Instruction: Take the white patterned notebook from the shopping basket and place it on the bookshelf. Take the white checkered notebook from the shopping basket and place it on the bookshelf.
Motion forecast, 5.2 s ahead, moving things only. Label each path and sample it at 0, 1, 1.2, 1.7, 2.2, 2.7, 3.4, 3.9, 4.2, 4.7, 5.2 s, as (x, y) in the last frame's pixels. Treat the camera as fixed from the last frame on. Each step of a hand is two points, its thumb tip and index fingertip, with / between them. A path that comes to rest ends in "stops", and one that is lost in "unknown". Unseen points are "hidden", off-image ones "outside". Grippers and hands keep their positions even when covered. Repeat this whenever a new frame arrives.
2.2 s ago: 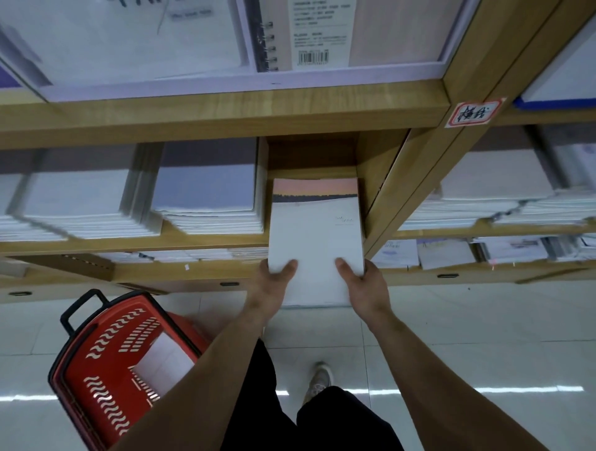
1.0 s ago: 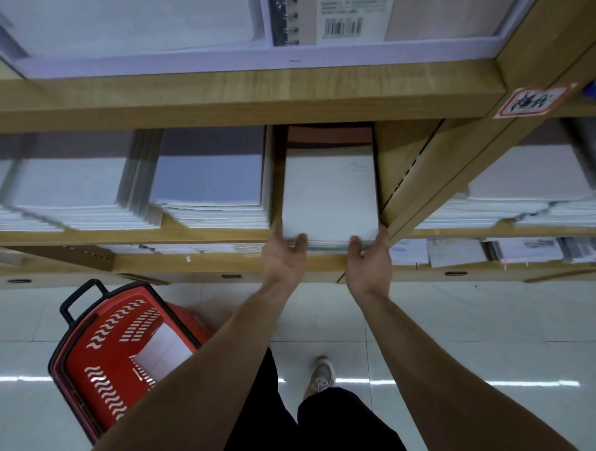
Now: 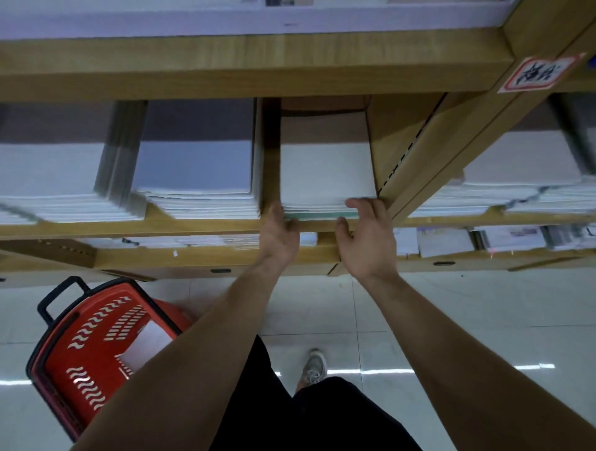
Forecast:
stack of white checkered notebooks: (147, 346) (147, 346) (147, 346) (147, 346) (147, 346) (147, 346) (163, 353) (162, 352) (162, 348) stops
left hand: (292, 222)/(288, 210) (251, 234)/(245, 217) (242, 252)/(234, 237) (76, 427)/(66, 414) (32, 433)/(42, 425) (141, 377)/(135, 381) (163, 364)/(149, 377) (146, 365)/(151, 370) (151, 360)/(153, 368) (149, 357)/(146, 367) (144, 358)/(144, 368)
right hand: (341, 219)/(347, 202) (301, 213)/(312, 173) (298, 226)/(313, 182) (169, 352)/(188, 309) (82, 403)/(99, 370) (157, 360)/(161, 343) (159, 356)/(177, 330) (166, 352)/(179, 324) (158, 347)/(178, 322) (157, 346)/(174, 329) (156, 351)/(177, 333)

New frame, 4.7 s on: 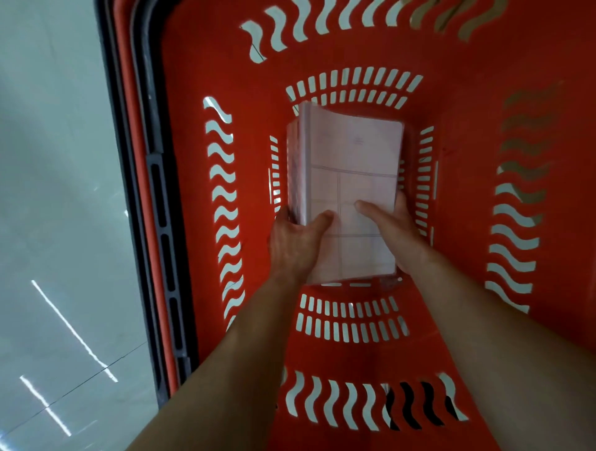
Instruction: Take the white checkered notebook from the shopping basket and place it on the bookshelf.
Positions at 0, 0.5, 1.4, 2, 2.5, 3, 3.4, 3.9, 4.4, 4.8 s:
stack of white checkered notebooks: (346, 195) (345, 197) (339, 198) (337, 200) (392, 211) hidden hidden hidden hidden hidden
left hand: (333, 210)/(301, 206) (336, 213)/(297, 203) (326, 211)/(288, 194) (324, 204)/(289, 196) (257, 250)/(231, 183) unknown
right hand: (353, 200)/(380, 185) (346, 207)/(371, 194) (344, 208)/(374, 194) (354, 196)/(388, 187) (536, 247)/(527, 188) unknown

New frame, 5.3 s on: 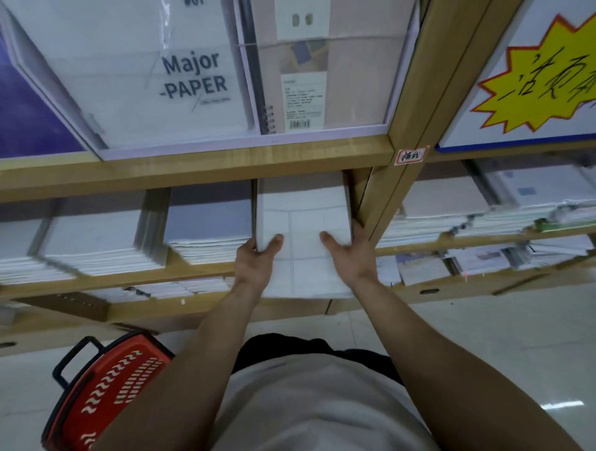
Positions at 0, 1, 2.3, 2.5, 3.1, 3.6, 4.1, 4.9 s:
stack of white checkered notebooks: (304, 232) (309, 221) (311, 202) (312, 202) (310, 202) (308, 194) (308, 187) (312, 187)
left hand: (280, 237)/(275, 240) (286, 231)/(278, 231) (296, 210)/(282, 207) (298, 212)/(284, 207) (289, 253)/(273, 237) (280, 241)/(269, 233) (285, 241)/(271, 231) (208, 274)/(193, 259)
right hand: (324, 231)/(338, 220) (331, 242)/(342, 239) (327, 216)/(353, 219) (330, 223)/(352, 222) (294, 239)/(292, 201) (293, 231)/(291, 201) (291, 233)/(292, 199) (247, 249)/(241, 209)

